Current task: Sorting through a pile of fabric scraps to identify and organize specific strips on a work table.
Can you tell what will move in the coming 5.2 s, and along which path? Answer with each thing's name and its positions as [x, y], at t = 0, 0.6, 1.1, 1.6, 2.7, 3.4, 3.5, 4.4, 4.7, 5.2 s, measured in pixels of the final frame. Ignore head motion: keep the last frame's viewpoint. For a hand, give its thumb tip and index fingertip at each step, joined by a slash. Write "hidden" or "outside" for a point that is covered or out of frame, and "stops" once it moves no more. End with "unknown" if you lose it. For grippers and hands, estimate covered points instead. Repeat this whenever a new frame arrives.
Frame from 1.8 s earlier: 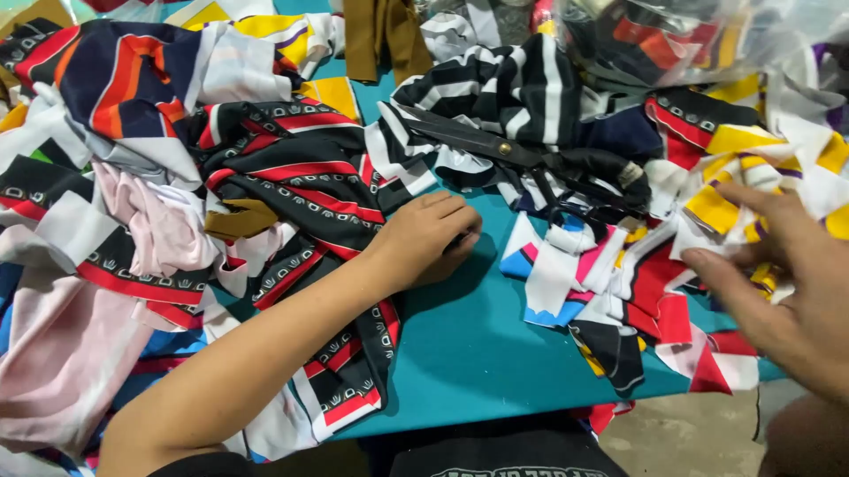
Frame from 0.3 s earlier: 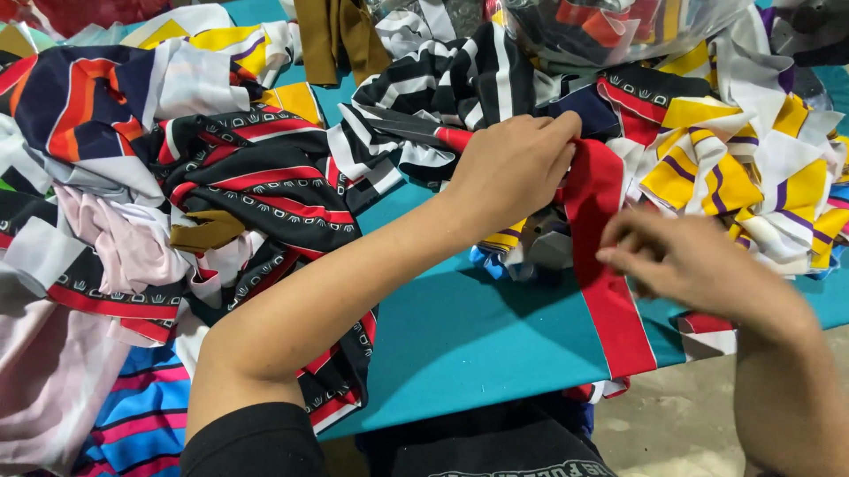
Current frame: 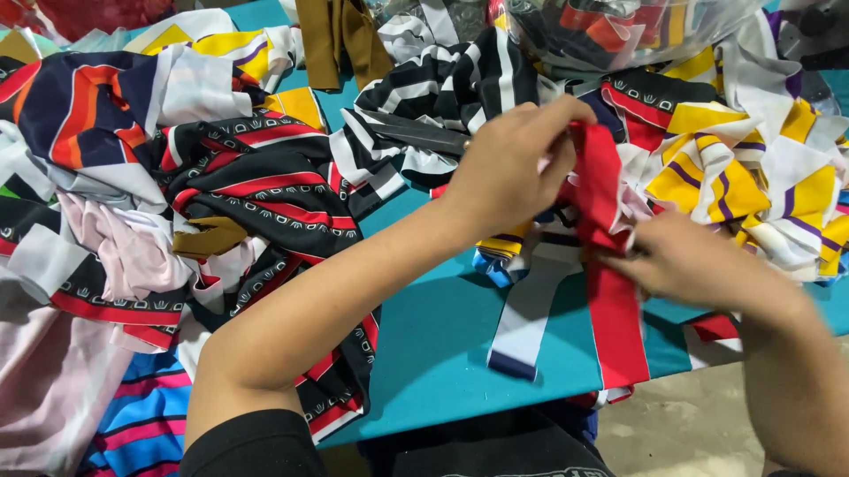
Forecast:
long red strip with pale pink reverse: [604, 225] [667, 144] [667, 144] [667, 144] [667, 144] [667, 144] [667, 144] [667, 144] [667, 144] [452, 203]
navy strip with pale blue reverse: [528, 305] [523, 326] [569, 299] [558, 319] [583, 276] [729, 83] [715, 81] [686, 121] stops
short red, black and white scrap: [712, 338] [712, 338] [703, 336] [663, 164] [638, 117] stops
blue, magenta and white scrap: [495, 266] [507, 289] [515, 305] [515, 305] [560, 246] [522, 253] [513, 250] [526, 275] stops
yellow strip with purple stripes: [501, 245] [496, 231] [515, 163] [512, 157] [512, 157] [521, 152] [518, 153] [522, 185] [525, 179] [530, 171]
left hand: [578, 148]/[588, 126] [509, 341]/[508, 323] [639, 206]/[671, 183] [641, 256]/[660, 246] [578, 193]/[587, 187] [521, 194]/[523, 187] [504, 194]/[499, 163] [395, 177]/[394, 163] [421, 193]/[423, 166] [434, 209]/[434, 199]
right hand: [605, 266]/[627, 281] [683, 227]/[694, 197] [672, 371]/[734, 356] [710, 173]/[704, 150] [595, 290]/[609, 191] [716, 119]/[766, 55] [703, 135]/[725, 86] [553, 205]/[546, 196] [461, 202]/[459, 168] [487, 181]/[487, 127]

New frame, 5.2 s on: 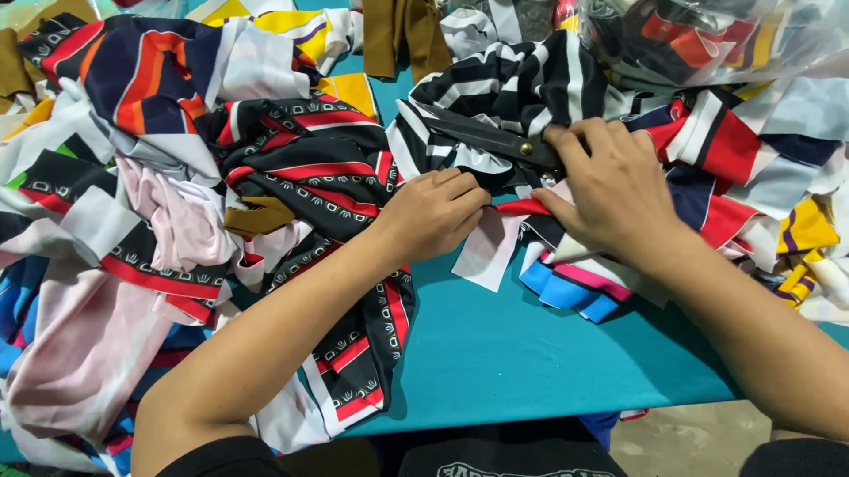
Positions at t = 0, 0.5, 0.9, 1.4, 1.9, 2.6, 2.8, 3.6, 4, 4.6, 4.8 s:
long red strip with pale pink reverse: [520, 209] [535, 201] [513, 207] [486, 182] [533, 204] [488, 295] [458, 308] [428, 269] [460, 292] [428, 278] [461, 284]
yellow strip with purple stripes: [592, 183] [597, 174] [597, 182] [597, 196] [597, 216] [644, 258] stops
left hand: [485, 211]/[486, 201] [496, 219]/[504, 215] [467, 173]/[476, 162] [424, 108]/[429, 104] [498, 195]/[497, 184] [452, 254]/[433, 254] [465, 265]/[459, 262] [439, 212]/[447, 212] [449, 224]/[460, 218] [352, 168]/[362, 152] [468, 245]/[473, 200]
right hand: [541, 188]/[549, 133] [562, 171]/[575, 134] [512, 247]/[520, 237] [530, 223]/[507, 211] [556, 237]/[535, 199] [551, 251]/[537, 182] [487, 277]/[468, 232] [477, 218]/[470, 212] [490, 222]/[487, 228] [529, 234]/[508, 230] [509, 241]/[478, 228]

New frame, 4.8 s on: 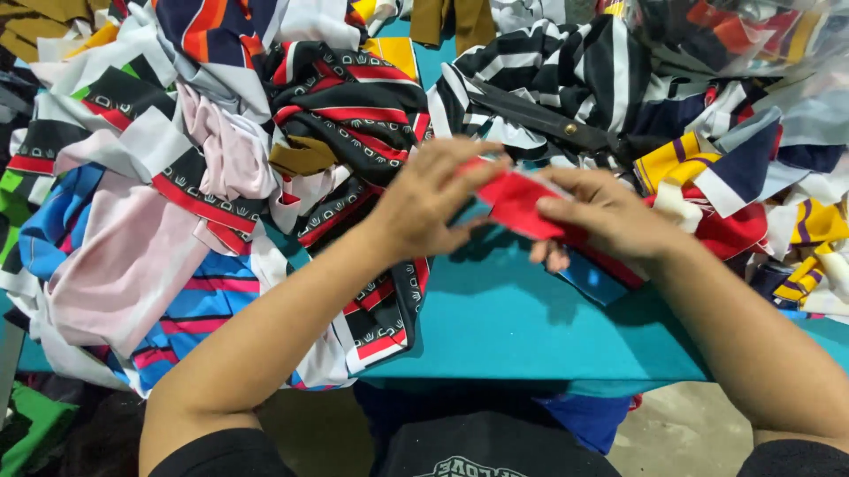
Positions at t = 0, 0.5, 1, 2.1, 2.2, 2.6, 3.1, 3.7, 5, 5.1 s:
long red strip with pale pink reverse: [517, 201] [463, 168] [508, 216] [459, 162] [496, 174] [527, 204] [505, 232] [507, 230] [563, 94] [596, 146]
left hand: [497, 209]/[511, 161] [385, 107]/[397, 102] [507, 259]/[520, 192] [371, 126]/[399, 73] [439, 190]/[488, 134] [521, 204]/[521, 224] [504, 195]/[504, 221] [504, 222]/[516, 221] [475, 76]/outside [456, 133]/[449, 148]
right hand: [540, 203]/[510, 192] [538, 216]/[529, 204] [528, 216]/[518, 220] [550, 190]/[537, 200] [564, 180]/[541, 189] [585, 189]/[574, 210] [568, 204]/[610, 245] [540, 203]/[580, 233] [637, 192]/[607, 201] [663, 171]/[634, 193]

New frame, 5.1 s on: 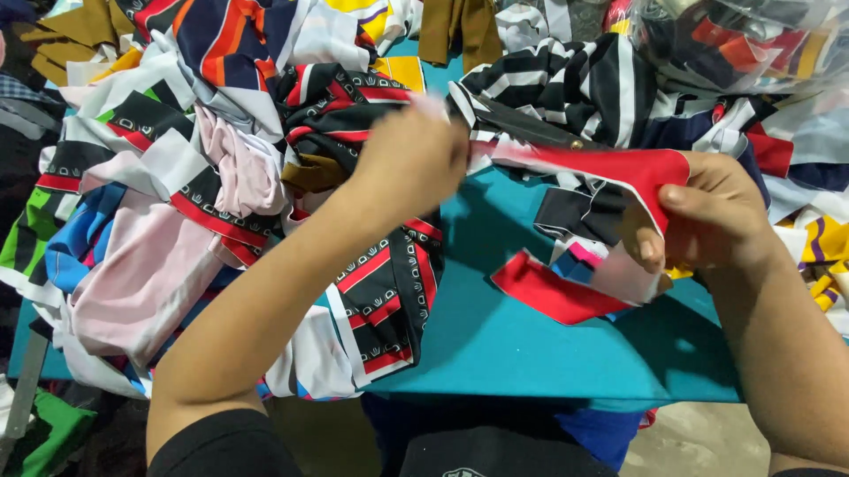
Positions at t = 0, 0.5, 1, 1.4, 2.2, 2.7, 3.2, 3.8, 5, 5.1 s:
long red strip with pale pink reverse: [597, 167] [587, 225] [571, 221] [576, 230] [554, 127] [498, 117] [545, 241] [514, 245] [530, 212] [532, 201]
left hand: [460, 152]/[453, 165] [564, 185]/[585, 181] [579, 228]/[589, 145] [574, 210]/[595, 195] [523, 86]/[514, 42] [407, 52]/[397, 36] [547, 252]/[564, 179] [482, 242]/[455, 247] [505, 185]/[499, 206] [493, 168]/[494, 188]
right hand: [662, 194]/[635, 214] [598, 232]/[580, 255] [584, 231]/[556, 219] [584, 236]/[559, 207] [581, 201]/[559, 191] [597, 219]/[564, 203] [564, 247]/[547, 257] [572, 258]/[548, 256] [583, 245]/[570, 256] [589, 235]/[572, 244]

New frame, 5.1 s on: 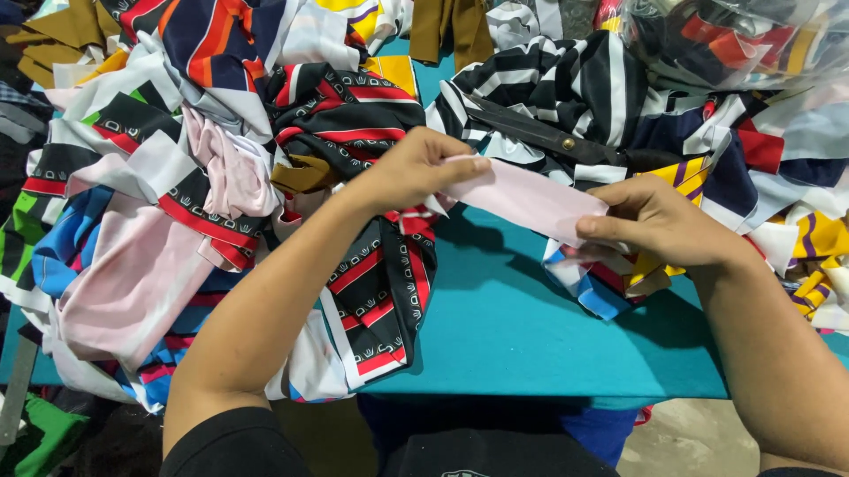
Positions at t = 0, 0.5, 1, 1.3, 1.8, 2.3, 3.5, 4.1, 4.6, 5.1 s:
long red strip with pale pink reverse: [524, 199] [502, 189] [503, 157] [497, 170] [490, 187] [495, 180] [524, 235] [502, 226] [515, 194] [511, 207]
left hand: [485, 166]/[486, 187] [467, 145]/[459, 167] [427, 99]/[416, 128] [460, 134]/[420, 121] [405, 203]/[424, 187] [376, 209]/[375, 187] [521, 245]/[516, 234] [515, 233]/[515, 218] [494, 199]/[491, 202] [500, 177]/[494, 167]
right hand: [582, 232]/[565, 241] [561, 245]/[558, 245] [581, 225]/[554, 206] [582, 186]/[566, 174] [582, 188]/[561, 178] [613, 152]/[598, 147] [581, 233]/[615, 155] [523, 263]/[503, 196] [567, 205]/[557, 216] [564, 201]/[589, 213]

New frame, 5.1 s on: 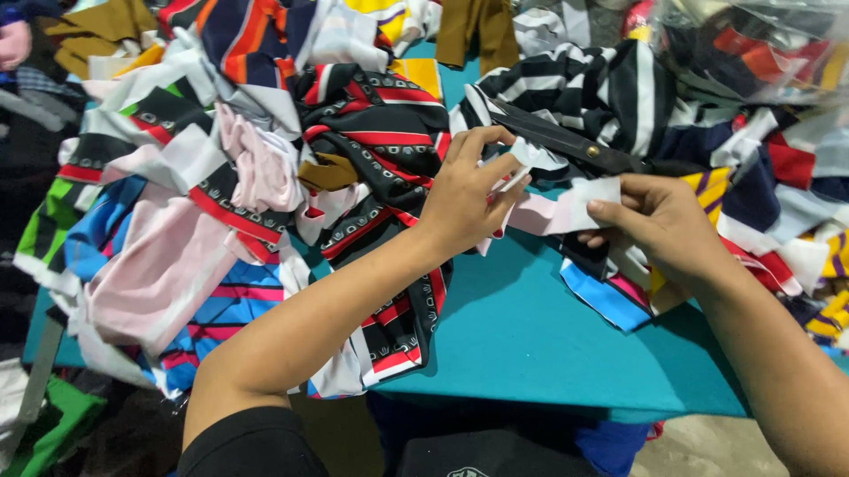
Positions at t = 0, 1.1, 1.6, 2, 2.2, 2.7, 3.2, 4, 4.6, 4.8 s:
long red strip with pale pink reverse: [535, 212] [547, 216] [549, 221] [551, 239] [551, 252] [545, 254] [534, 261] [555, 263] [580, 226] [592, 220]
left hand: [525, 181]/[519, 171] [552, 210]/[556, 201] [575, 241]/[569, 221] [556, 219]/[575, 173] [569, 256]/[570, 252] [562, 249]/[550, 249] [559, 258]/[555, 260] [545, 253]/[524, 245] [483, 214]/[480, 210] [455, 188]/[470, 180]
right hand: [589, 209]/[613, 222] [563, 223]/[543, 224] [573, 194]/[552, 229] [574, 243]/[555, 264] [590, 247]/[566, 276] [584, 249]/[574, 266] [604, 245]/[581, 204] [590, 276]/[604, 279] [667, 205]/[667, 208] [685, 192]/[712, 206]

